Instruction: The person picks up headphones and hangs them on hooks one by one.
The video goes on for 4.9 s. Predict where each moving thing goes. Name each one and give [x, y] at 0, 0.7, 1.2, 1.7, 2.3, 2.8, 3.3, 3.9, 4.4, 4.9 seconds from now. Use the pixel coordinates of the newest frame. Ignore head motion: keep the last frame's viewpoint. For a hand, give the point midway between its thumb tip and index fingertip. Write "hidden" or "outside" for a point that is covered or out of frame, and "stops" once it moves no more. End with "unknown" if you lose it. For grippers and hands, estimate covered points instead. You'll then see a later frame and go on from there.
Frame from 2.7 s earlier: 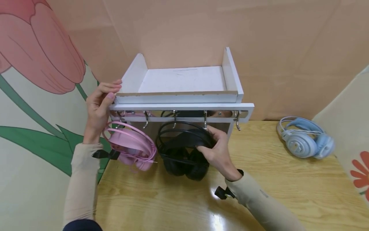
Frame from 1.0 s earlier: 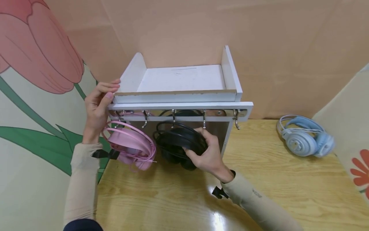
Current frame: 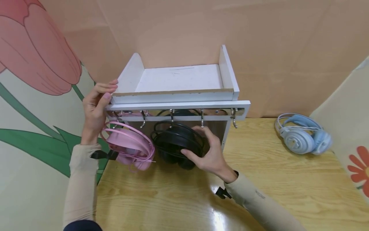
right hand: [194, 140] [213, 144] [246, 142] [270, 133] [283, 126] [290, 122] [302, 119] [308, 115] [316, 114] [319, 116]

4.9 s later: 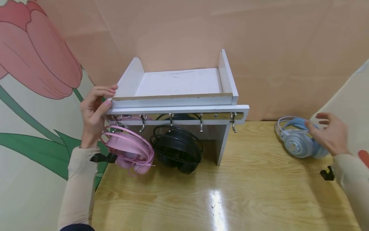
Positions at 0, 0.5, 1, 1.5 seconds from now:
right hand: [318, 119] [322, 120] [323, 127] [320, 131]

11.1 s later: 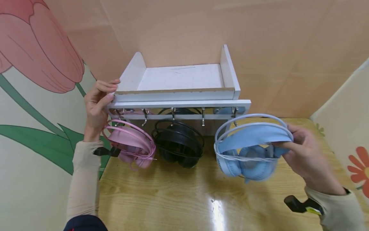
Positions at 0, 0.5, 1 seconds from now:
light blue headphones: [251, 148] [242, 150] hidden
right hand: [279, 138] [269, 140] unknown

